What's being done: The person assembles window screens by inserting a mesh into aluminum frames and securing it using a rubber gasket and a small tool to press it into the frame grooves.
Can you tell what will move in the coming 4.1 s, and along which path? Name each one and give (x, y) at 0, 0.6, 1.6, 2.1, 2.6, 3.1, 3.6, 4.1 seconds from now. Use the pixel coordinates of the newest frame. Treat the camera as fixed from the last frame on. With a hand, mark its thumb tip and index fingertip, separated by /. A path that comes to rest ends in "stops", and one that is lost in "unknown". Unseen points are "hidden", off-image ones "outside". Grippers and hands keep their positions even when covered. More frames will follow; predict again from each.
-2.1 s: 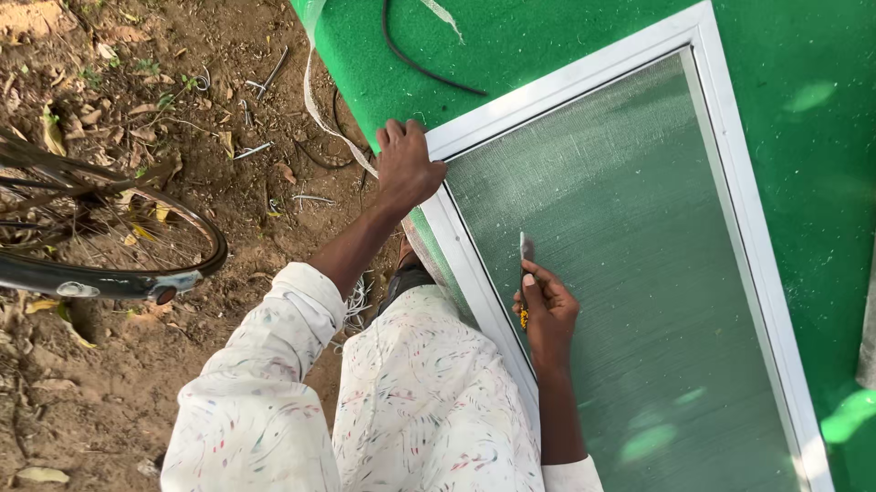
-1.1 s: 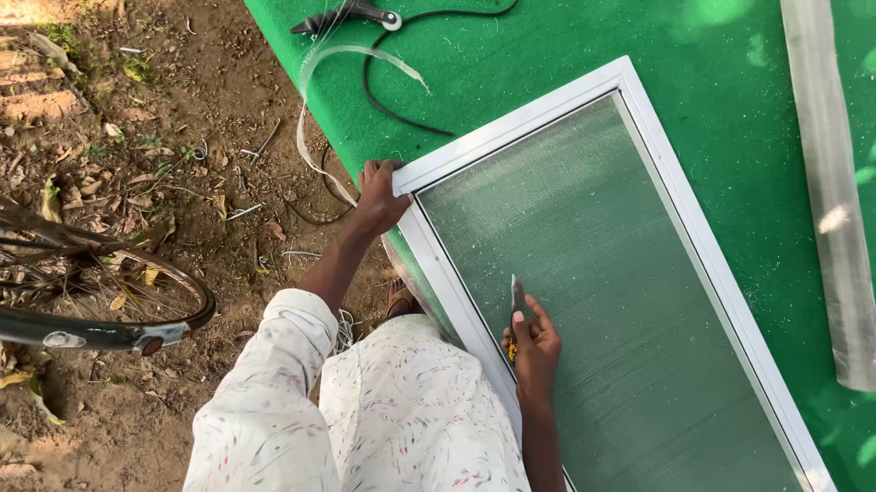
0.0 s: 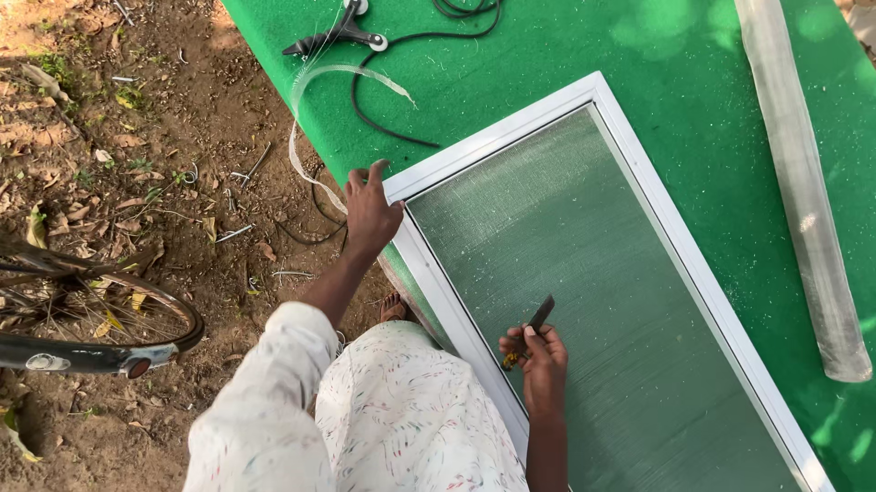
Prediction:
small knife with yellow handle: (528, 331) (483, 264) (429, 217) (429, 220) (428, 224) (428, 225) (445, 222) (443, 217)
thin strip of excess mesh: (301, 169) (337, 181) (362, 189) (360, 190) stops
left hand: (399, 208)/(381, 168) (400, 210)/(387, 209) (412, 215)/(405, 212) stops
right hand: (530, 329)/(523, 328) (478, 268)/(478, 266) (441, 235)/(433, 206) (442, 239)/(432, 206) (443, 246)/(432, 210) (442, 247)/(433, 213) (444, 228)/(447, 223) (446, 227)/(446, 206)

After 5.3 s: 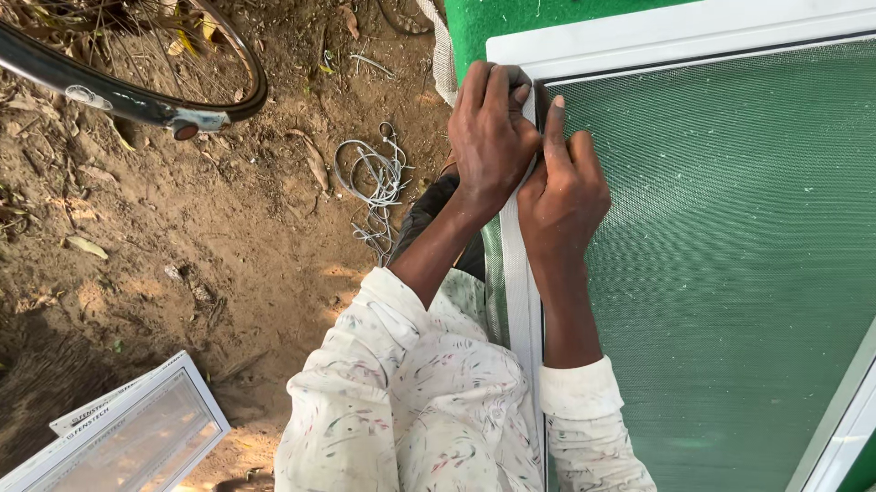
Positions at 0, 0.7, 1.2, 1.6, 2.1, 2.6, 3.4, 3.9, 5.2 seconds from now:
small knife with yellow handle: (543, 109) (543, 109) (539, 107) (540, 110) (552, 125) (550, 109) (549, 116) (550, 116) (553, 169)
thin strip of excess mesh: (445, 71) (447, 73) (446, 72) (444, 71) (445, 72) (442, 77) (442, 74) (440, 75) (429, 47)
left hand: (519, 89)/(517, 86) (516, 89)/(518, 89) (516, 89)/(514, 88) (511, 90)/(514, 89) (512, 94)/(512, 85) (512, 97)/(510, 94) (510, 98)/(511, 97) (508, 99)/(507, 94) (511, 106)/(503, 93)
right hand: (548, 152)/(559, 102) (543, 157)/(559, 105) (538, 152)/(555, 101) (544, 152)/(551, 98) (562, 164)/(566, 109) (570, 149)/(569, 96) (563, 155)/(563, 107) (564, 152)/(566, 101) (570, 193)/(562, 150)

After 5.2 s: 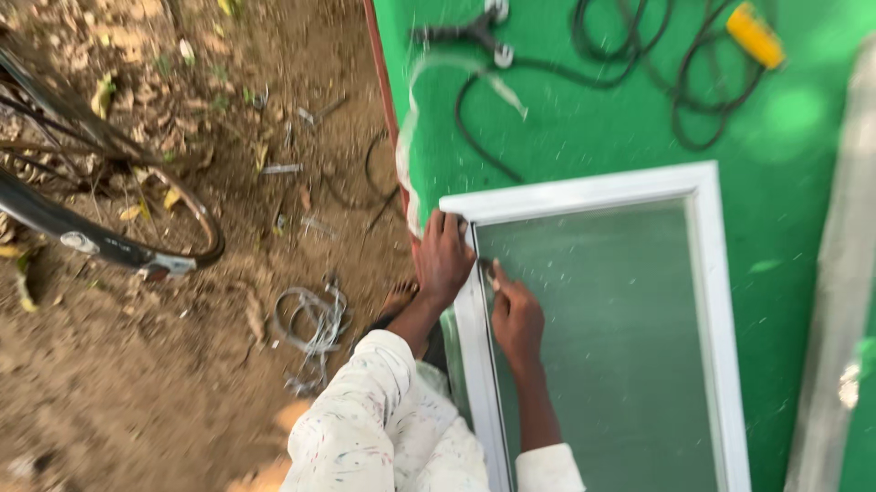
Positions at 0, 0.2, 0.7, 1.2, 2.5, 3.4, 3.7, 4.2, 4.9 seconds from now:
small knife with yellow handle: (490, 275) (497, 273) (500, 277) (498, 267) (504, 215) (484, 188) (483, 188) (481, 197) (488, 187)
thin strip of excess mesh: (409, 194) (404, 192) (428, 222) (460, 190) (459, 175) (462, 176) (460, 173) (456, 172) (452, 171)
left hand: (461, 233)/(456, 224) (467, 225)/(463, 219) (473, 268)/(415, 253) (494, 247)/(469, 254) (475, 179)/(460, 180) (466, 178)/(458, 171) (463, 180)/(455, 169) (464, 173)/(453, 167) (467, 171)/(458, 170)
right hand: (503, 293)/(496, 262) (508, 288)/(502, 260) (505, 285)/(502, 264) (503, 273)/(497, 250) (509, 223)/(514, 205) (492, 203)/(491, 177) (492, 208)/(493, 178) (488, 214)/(490, 186) (496, 197)/(499, 175)

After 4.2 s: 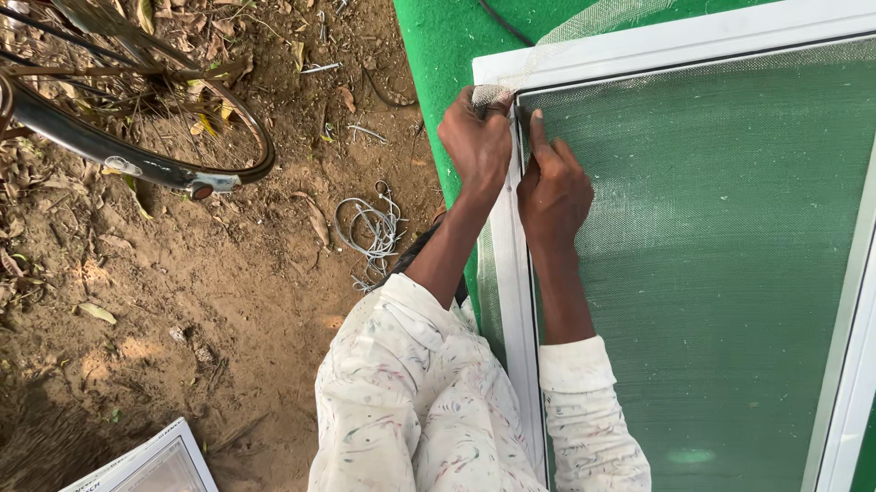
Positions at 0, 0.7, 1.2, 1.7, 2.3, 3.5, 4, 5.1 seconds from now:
small knife with yellow handle: (527, 130) (536, 117) (532, 112) (533, 116) (538, 111) (529, 128) (526, 161) (555, 251)
thin strip of excess mesh: (491, 94) (486, 93) (489, 97) (486, 98) (475, 94) (474, 118) (466, 117) (492, 169)
left hand: (503, 95)/(488, 87) (507, 92)/(495, 90) (504, 94)/(491, 89) (503, 97)/(495, 95) (497, 94)/(491, 89) (495, 110)/(497, 115) (489, 111)/(492, 115) (516, 166)/(517, 168)
right hand: (537, 153)/(540, 112) (548, 131)/(552, 98) (536, 113)/(538, 94) (536, 121)/(537, 99) (543, 120)/(549, 95) (534, 138)/(542, 108) (532, 176)/(535, 150) (556, 260)/(563, 237)

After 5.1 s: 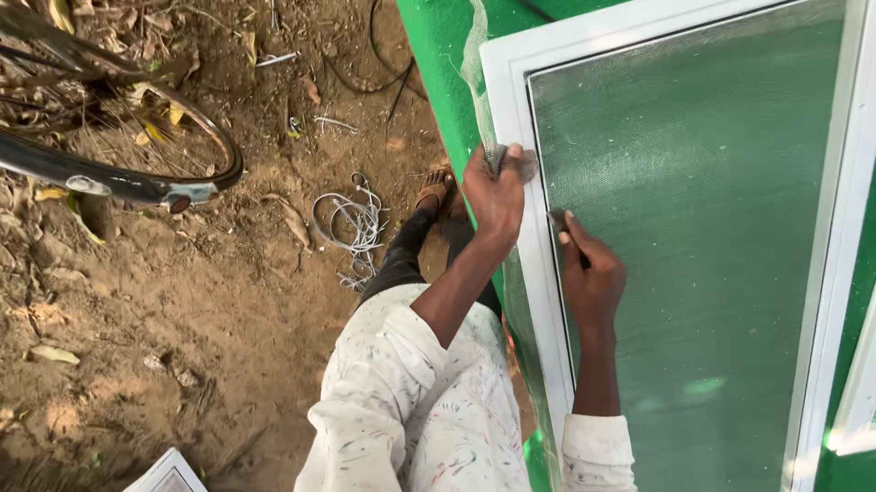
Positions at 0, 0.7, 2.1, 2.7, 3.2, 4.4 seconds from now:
small knife with yellow handle: (563, 230) (553, 92) (520, 89) (532, 111) (527, 144) (513, 143)
thin strip of excess mesh: (491, 153) (497, 74) (451, 77) (471, 112) (453, 106) (443, 133)
left hand: (516, 148)/(517, 150) (523, 63)/(491, 73) (470, 59)/(481, 61) (509, 104)/(485, 111) (472, 96)/(481, 100) (457, 120)/(464, 127)
right hand: (564, 238)/(569, 215) (553, 105)/(563, 67) (536, 108)/(532, 71) (541, 119)/(539, 91) (542, 166)/(539, 128) (525, 163)/(521, 129)

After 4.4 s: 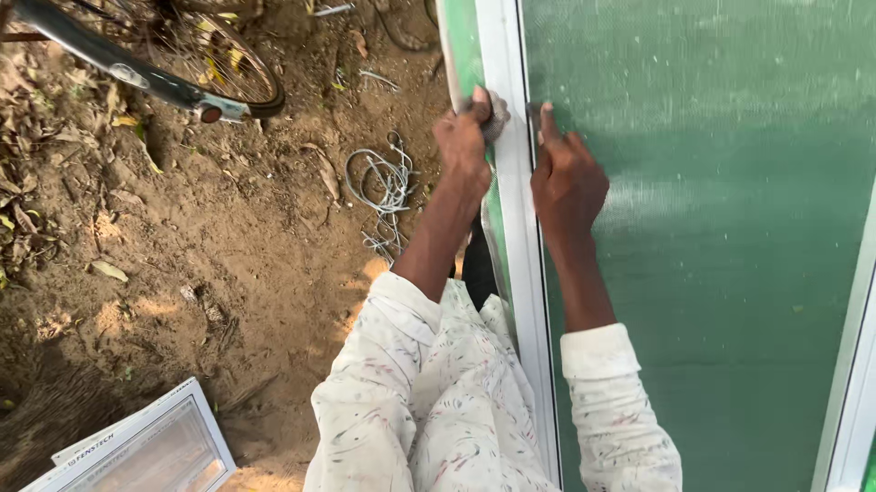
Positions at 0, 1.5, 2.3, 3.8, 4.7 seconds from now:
small knife with yellow handle: (537, 122) (541, 169) (554, 247) (572, 162) (555, 126)
thin strip of excess mesh: (467, 107) (476, 136) (468, 129) (513, 120) (503, 129)
left hand: (482, 93)/(490, 102) (495, 128)/(503, 133) (477, 130)/(469, 134) (534, 116)/(538, 115) (526, 125)/(521, 124)
right hand: (548, 144)/(546, 108) (552, 193)/(552, 152) (568, 266)/(561, 229) (582, 175)/(580, 143) (560, 138)/(561, 111)

